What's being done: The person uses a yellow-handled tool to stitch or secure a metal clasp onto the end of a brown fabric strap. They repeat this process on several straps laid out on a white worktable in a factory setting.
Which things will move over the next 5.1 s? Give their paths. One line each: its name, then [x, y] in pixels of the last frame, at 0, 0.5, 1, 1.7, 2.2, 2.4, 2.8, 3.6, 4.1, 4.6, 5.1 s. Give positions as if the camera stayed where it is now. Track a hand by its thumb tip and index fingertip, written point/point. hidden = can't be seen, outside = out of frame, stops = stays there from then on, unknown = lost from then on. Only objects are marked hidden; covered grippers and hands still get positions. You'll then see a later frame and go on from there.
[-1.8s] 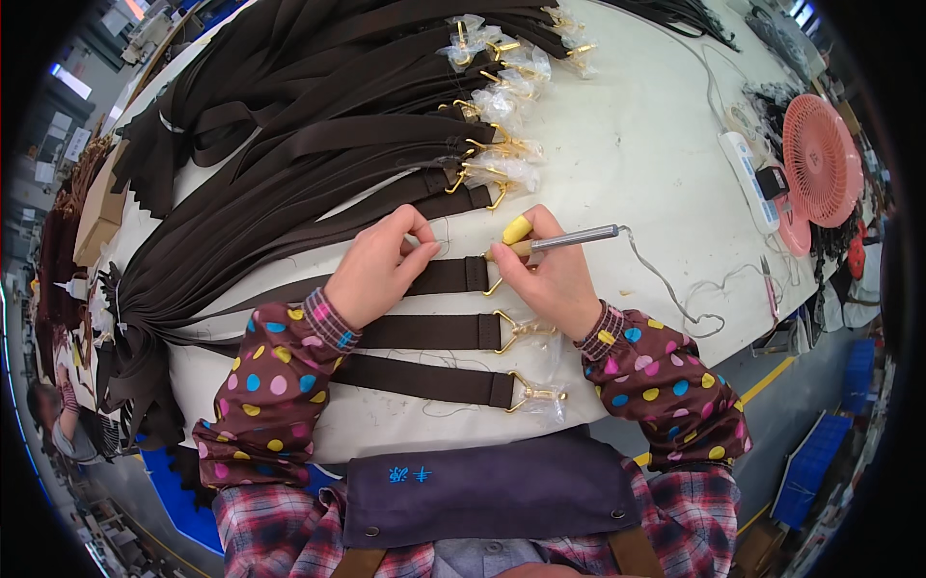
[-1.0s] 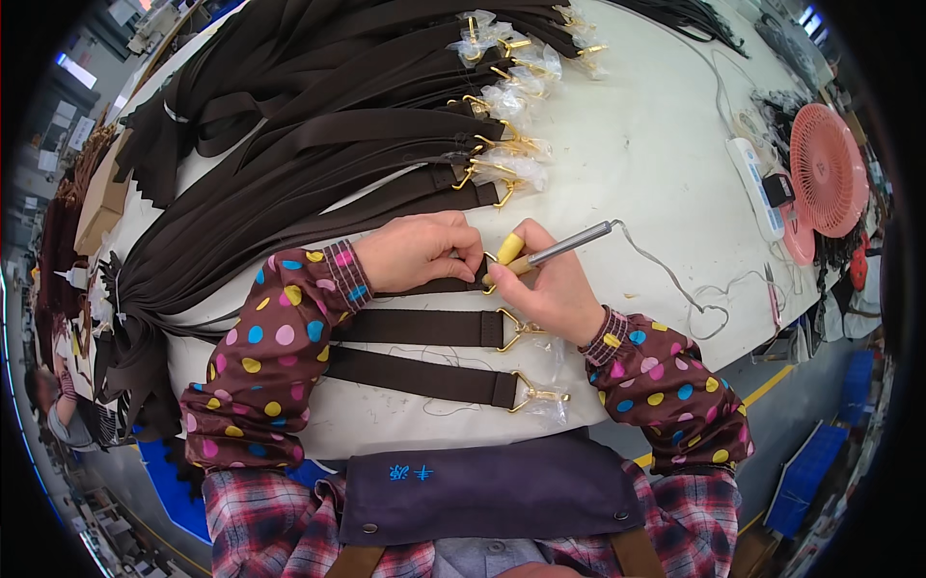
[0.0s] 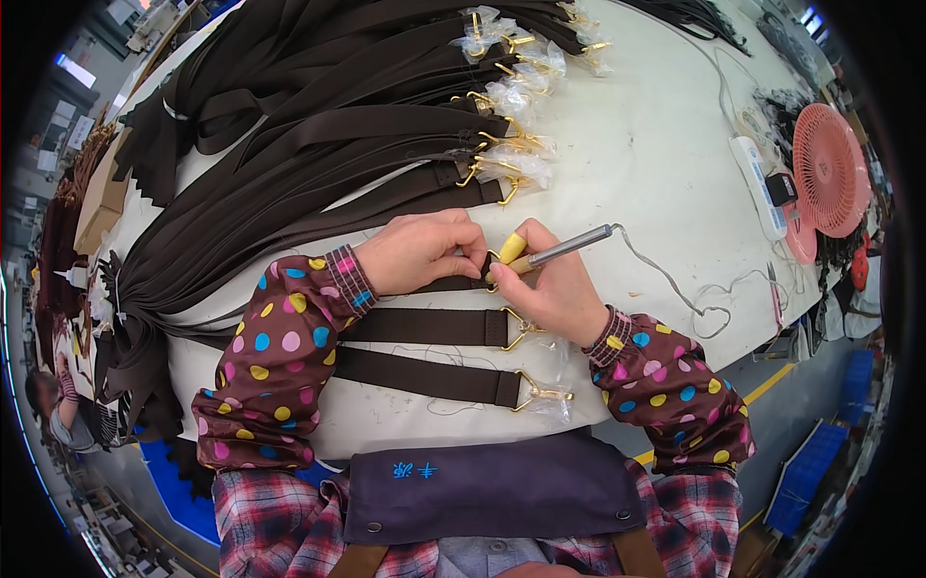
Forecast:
yellow-handled corded heat pen: [558, 250] [557, 238] [551, 238] [550, 321] [584, 349] [594, 329] [594, 308] [561, 280] [584, 231] [576, 241] [573, 243]
brown strap with gold clasp: [431, 283] [432, 279] [431, 278] [444, 319] [441, 350] stops
brown strap with gold clasp: [435, 327] [435, 327] [435, 327] [449, 354] [436, 374] stops
brown strap with gold clasp: [441, 199] [441, 199] [441, 199] [441, 199] [441, 199] [431, 203] [431, 198] [445, 282] stops
left hand: [470, 274]/[469, 261] [465, 249]/[457, 244] [467, 251]/[456, 244] [452, 356]/[461, 299] [407, 315]/[405, 291] [287, 254]/[287, 240] [363, 224]/[375, 203] [474, 298]/[483, 269] [485, 295]/[476, 283] [484, 290]/[473, 280] [484, 288]/[475, 277]
right hand: [492, 272]/[512, 260] [488, 252]/[512, 245] [487, 254]/[507, 244] [523, 319]/[522, 298] [545, 363]/[549, 343] [554, 338]/[560, 320] [550, 307]/[561, 287] [540, 274]/[536, 256] [523, 259]/[526, 253] [517, 264]/[533, 260] [515, 268]/[535, 258]

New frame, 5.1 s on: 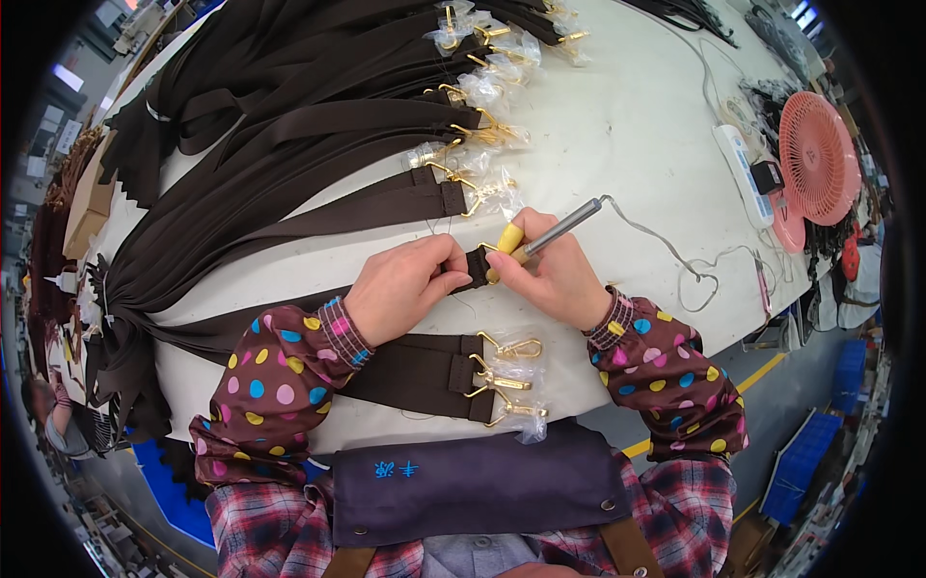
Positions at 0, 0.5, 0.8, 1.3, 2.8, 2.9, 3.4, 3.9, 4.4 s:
yellow-handled corded heat pen: [551, 233] [554, 234] [550, 235] [545, 236] [554, 227] [553, 227] [551, 231] [548, 230] [568, 221]
left hand: [461, 279]/[452, 269] [454, 301]/[451, 282] [462, 288]/[460, 274] [462, 279]/[458, 269] [457, 270]/[457, 247] [457, 268]/[456, 247] [459, 259]/[448, 252] [461, 257]/[446, 250] [455, 286]/[439, 261]
right hand: [492, 259]/[513, 249] [486, 261]/[509, 251] [484, 263]/[507, 253] [486, 260]/[507, 251] [494, 239]/[510, 236] [494, 239]/[510, 237] [487, 251]/[505, 241] [487, 250]/[506, 240] [504, 228]/[521, 225]

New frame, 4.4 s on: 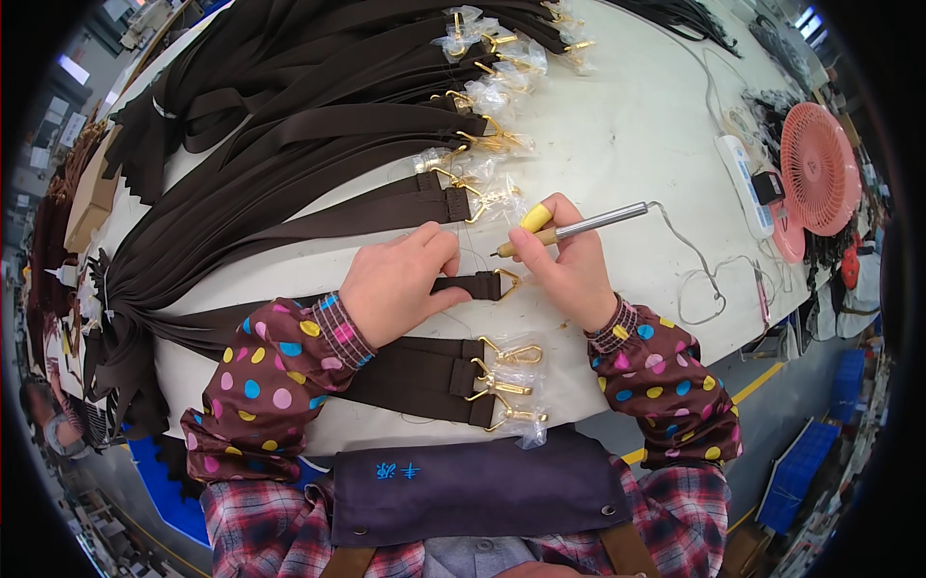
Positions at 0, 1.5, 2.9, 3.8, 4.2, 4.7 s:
yellow-handled corded heat pen: [572, 230] [559, 241] stops
brown strap with gold clasp: [440, 289] [429, 273] [432, 277] stops
left hand: [457, 292]/[442, 267] [453, 291]/[449, 268] [460, 264]/[461, 246] unknown
right hand: [508, 235]/[525, 233] [489, 258]/[508, 247] stops

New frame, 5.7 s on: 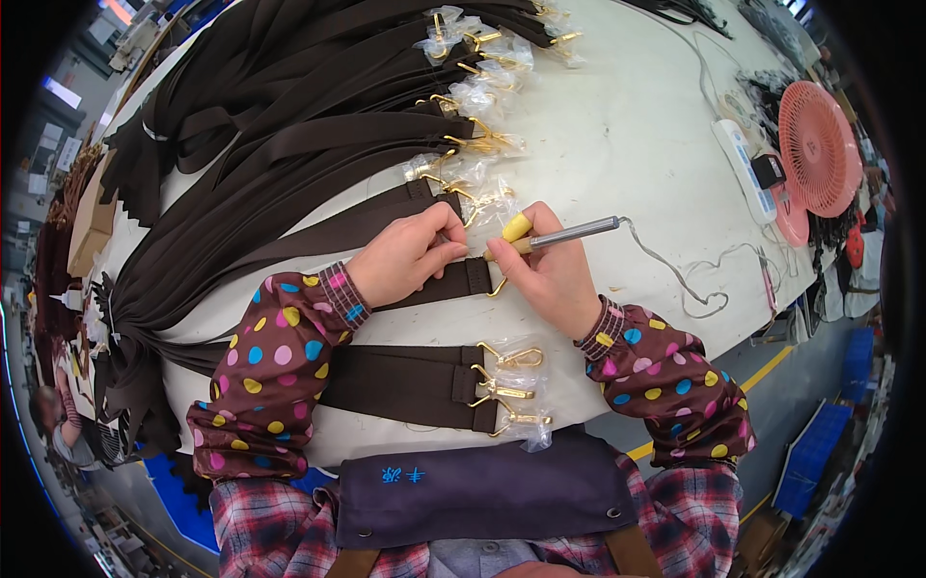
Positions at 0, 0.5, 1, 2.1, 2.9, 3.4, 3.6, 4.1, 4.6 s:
yellow-handled corded heat pen: [556, 237] [548, 238] [564, 235] [599, 226] [611, 232] [580, 252] [548, 289] [508, 284] [509, 276]
brown strap with gold clasp: [431, 288] [432, 288] [430, 289] [419, 400] stops
brown strap with gold clasp: [394, 217] [394, 217] [394, 217] [384, 211] [397, 250] [394, 296] [399, 290] [394, 299] [393, 300]
brown strap with gold clasp: [386, 198] [386, 198] [386, 198] [369, 203] [376, 240] [368, 219] stops
left hand: [465, 248]/[452, 245] [465, 250]/[453, 244] [471, 296]/[458, 260] [329, 246]/[337, 221] [417, 267]/[425, 244] [432, 283]/[432, 240] [408, 300]/[414, 258] [393, 328]/[398, 290] [440, 317]/[431, 308]
right hand: [488, 246]/[514, 242] [486, 247]/[512, 243] [499, 240]/[520, 236] [542, 218]/[559, 217] [546, 220]/[568, 218] [518, 246]/[524, 236] [494, 274]/[494, 260] [486, 274]/[477, 262] [483, 265]/[475, 253]

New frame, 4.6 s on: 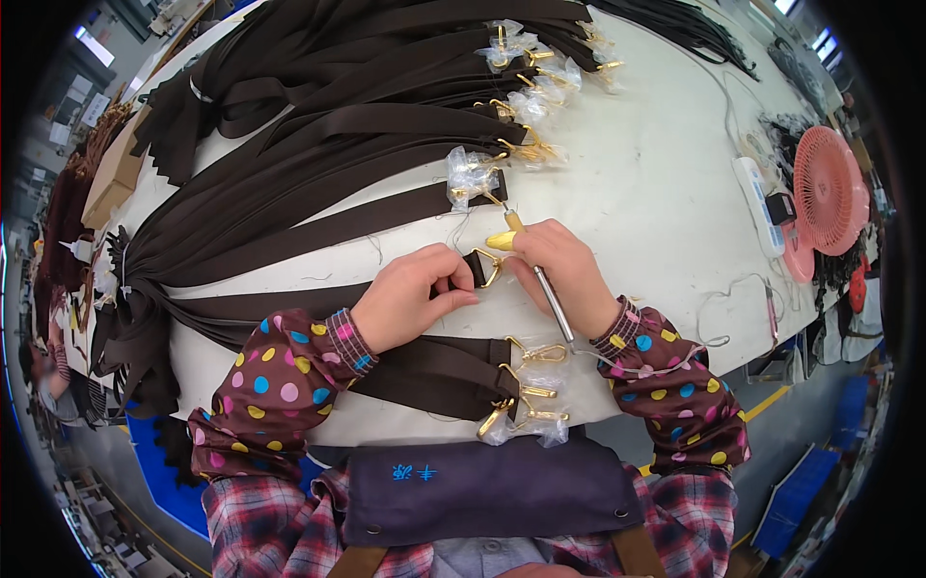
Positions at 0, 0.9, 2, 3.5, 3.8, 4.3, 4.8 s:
yellow-handled corded heat pen: [540, 275] [544, 272] [547, 287] [549, 239] [547, 240] [545, 240] [551, 234]
left hand: [469, 308]/[462, 298] [456, 315]/[452, 301] [468, 290]/[471, 270] [464, 277]/[454, 259] [462, 277]/[451, 261] [463, 277]/[454, 260] [451, 292]/[453, 271]
right hand: [516, 263]/[511, 249] [519, 258]/[514, 242] [521, 269]/[516, 252] [494, 258]/[512, 247] [490, 261]/[512, 247] [488, 262]/[513, 246] [495, 254]/[511, 245]

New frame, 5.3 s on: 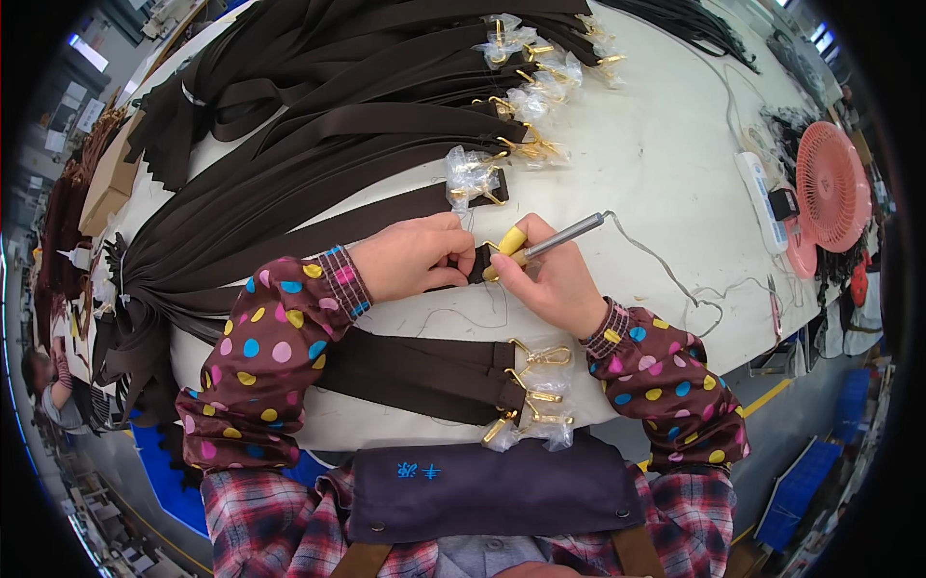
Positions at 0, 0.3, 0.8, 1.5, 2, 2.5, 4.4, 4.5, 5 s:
left hand: [458, 282]/[457, 269] [459, 280]/[456, 267] [461, 268]/[457, 255] [466, 249]/[453, 242] [460, 259]/[459, 241] [464, 253]/[450, 246] [463, 277]/[455, 267] stops

